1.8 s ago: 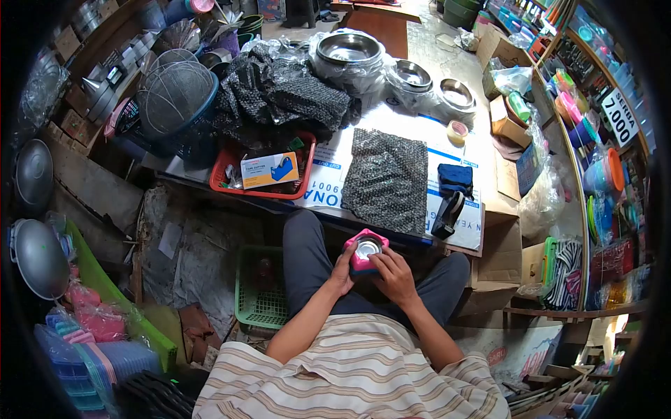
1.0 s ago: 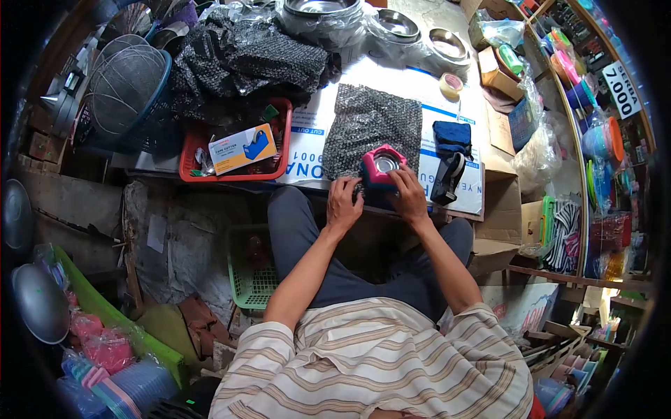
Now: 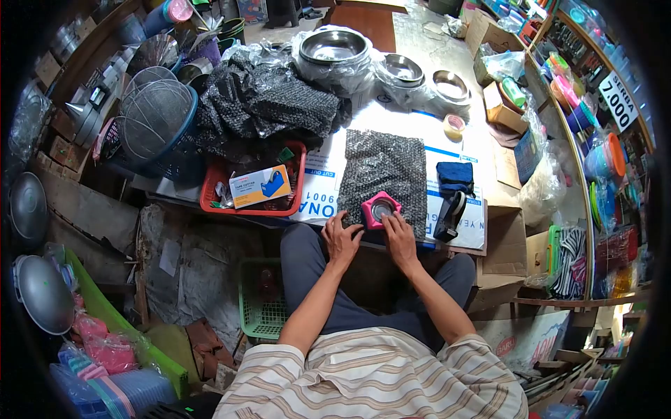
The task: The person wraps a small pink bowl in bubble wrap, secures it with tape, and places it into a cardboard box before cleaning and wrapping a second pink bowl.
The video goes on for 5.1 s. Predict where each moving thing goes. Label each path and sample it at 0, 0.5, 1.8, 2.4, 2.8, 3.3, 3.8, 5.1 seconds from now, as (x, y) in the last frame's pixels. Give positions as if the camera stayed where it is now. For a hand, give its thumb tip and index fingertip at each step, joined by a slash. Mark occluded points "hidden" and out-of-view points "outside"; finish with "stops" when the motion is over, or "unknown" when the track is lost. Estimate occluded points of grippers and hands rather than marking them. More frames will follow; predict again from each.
small pink bowl with metal center: (381, 209) (380, 211) (379, 210) (383, 213) (384, 213) (387, 215) (388, 217) (389, 190)
black bubble wrap sheet: (384, 180) (384, 180) (384, 180) (384, 180) (384, 180) (390, 194) (392, 199) (404, 187)
left hand: (362, 233)/(360, 227) (356, 234)/(356, 225) (363, 233)/(362, 229) (364, 234)/(362, 230) (366, 236)/(366, 229) (367, 236)/(368, 229) (373, 241)/(372, 233) (390, 193)/(387, 189)
right hand: (390, 232)/(385, 214) (389, 234)/(384, 216) (381, 231)/(377, 218) (380, 234)/(377, 218) (378, 236)/(381, 218) (381, 239)/(382, 221) (386, 234)/(385, 224) (389, 205)/(394, 186)

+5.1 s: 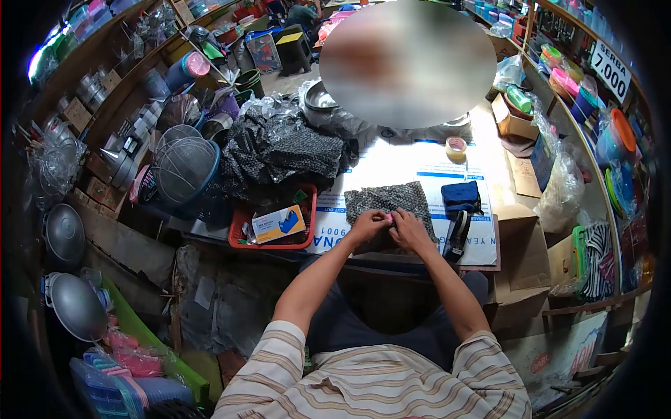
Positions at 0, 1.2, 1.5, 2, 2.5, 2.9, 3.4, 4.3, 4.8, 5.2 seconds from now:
black bubble wrap sheet: (389, 213) (390, 215) (393, 215) (396, 219) (397, 229) (396, 243) stops
left hand: (389, 220)/(387, 218) (381, 204)/(371, 188) (382, 201)/(381, 197) (384, 208)/(388, 206) (389, 230)/(394, 224) (389, 245)/(394, 233) (385, 246)/(388, 237) (396, 244)/(399, 233) stops
right hand: (390, 232)/(393, 214) (385, 226)/(389, 204) (384, 226)/(389, 203) (388, 225)/(393, 209) (396, 233)/(398, 225) (401, 245)/(398, 237) (406, 253)/(400, 239) stops

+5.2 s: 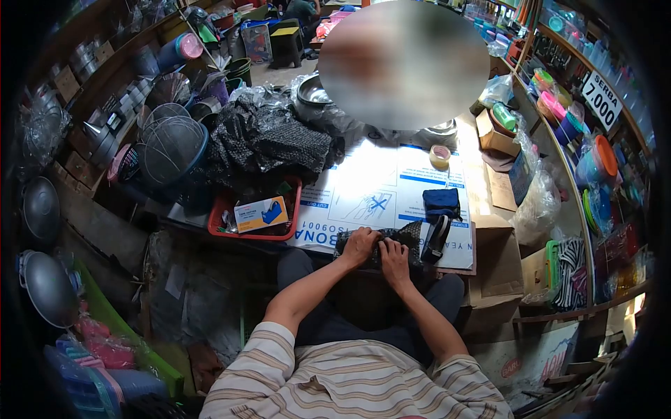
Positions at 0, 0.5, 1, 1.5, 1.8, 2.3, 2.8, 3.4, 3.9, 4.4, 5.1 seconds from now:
left hand: (377, 239)/(378, 235) (377, 252)/(380, 239) (378, 254)/(378, 241) stops
right hand: (384, 254)/(382, 241) (381, 255)/(384, 238) (410, 254)/(419, 244) (440, 246)/(445, 248) (440, 244)/(436, 249) (443, 248)/(439, 256) (437, 255)/(434, 261) (437, 255)/(437, 261) (434, 260)/(438, 264) (414, 262)/(416, 261) (382, 240)/(383, 236)

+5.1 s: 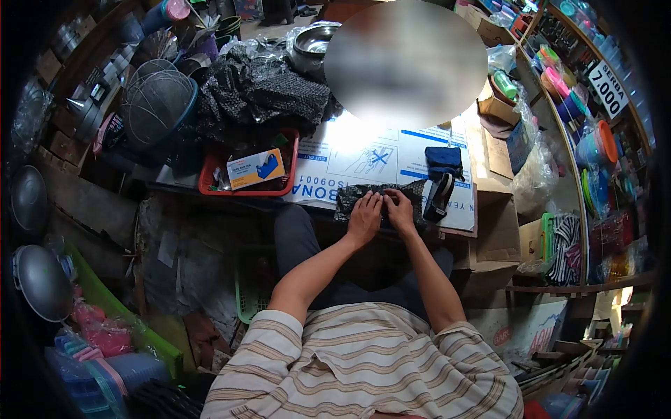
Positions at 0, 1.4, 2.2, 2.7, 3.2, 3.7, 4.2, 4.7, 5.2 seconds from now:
black bubble wrap sheet: (380, 204) (379, 203) (380, 203) (380, 203) (391, 193) (375, 187) (384, 191) stops
left hand: (378, 213)/(382, 196) (378, 210)/(380, 194) (378, 211)/(376, 192) (380, 209)/(381, 199) (377, 202)/(371, 178) (367, 193)/(356, 177) (368, 195)/(363, 179) (369, 190)/(358, 187) (374, 202)/(361, 185)
right hand: (386, 195)/(386, 190) (378, 196)/(397, 192) (381, 201)/(394, 197) (382, 209)/(395, 213) (390, 210)/(390, 214) (384, 206)/(394, 190) (384, 202)/(393, 191) (374, 208)/(390, 196) (382, 200)/(394, 195)

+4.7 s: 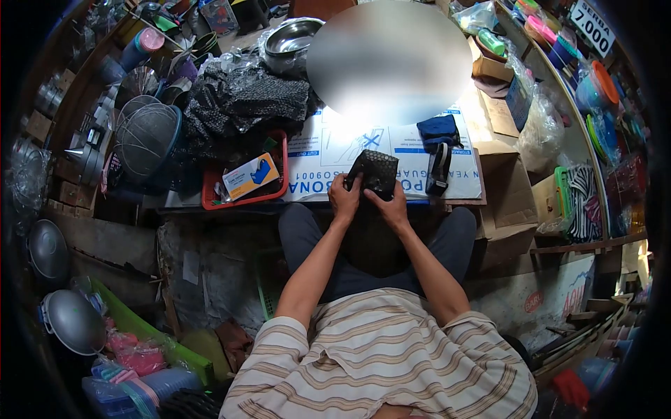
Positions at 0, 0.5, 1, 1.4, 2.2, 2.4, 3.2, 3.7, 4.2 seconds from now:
black bubble wrap sheet: (372, 177) (373, 177) (371, 177) (368, 176) (373, 183) (375, 187) (373, 199) (372, 193) (370, 191)
left hand: (360, 175)/(349, 175) (366, 187)/(351, 172) (370, 185)/(356, 180) (370, 183)/(357, 175) (371, 189)/(365, 183) (371, 193)/(364, 187) (361, 200)/(371, 187) stops
right hand: (367, 193)/(382, 178) (373, 183)/(386, 176) (384, 184)/(387, 173) (381, 195)/(380, 176) (385, 196)/(386, 179) (380, 188)/(389, 160) (387, 202)/(377, 186) (388, 202)/(376, 190) (383, 204)/(371, 192)

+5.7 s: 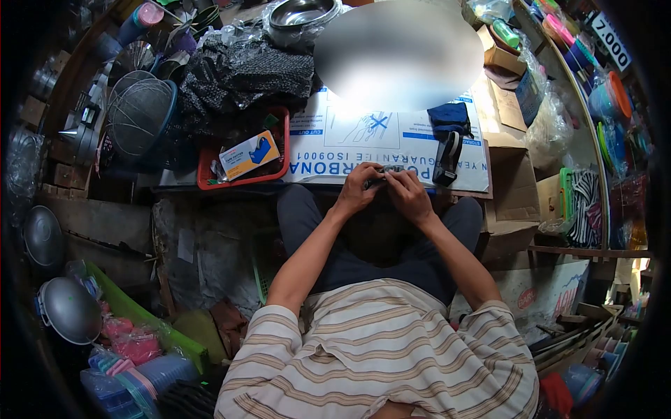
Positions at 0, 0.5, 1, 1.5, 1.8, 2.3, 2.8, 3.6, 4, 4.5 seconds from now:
black bubble wrap sheet: (384, 182) (383, 177) (381, 168) (386, 171) (385, 171) (386, 171) (391, 172) (385, 173) (386, 174) hidden
left hand: (379, 184)/(380, 175) (375, 182)/(374, 175) (374, 170)/(375, 162) (376, 176)/(382, 169) (380, 177)/(382, 169) (385, 170)/(381, 158) (391, 171)/(389, 162) (381, 172)/(378, 164) (381, 172)/(379, 164) unknown
right hand: (392, 187)/(388, 174) (395, 185)/(392, 173) (393, 176)/(388, 164) (397, 180)/(393, 169) (396, 181)/(395, 171) (394, 177)/(396, 171) (442, 167)/(443, 161) (452, 166)/(451, 171) (452, 165)/(449, 173) (454, 170)/(449, 180)

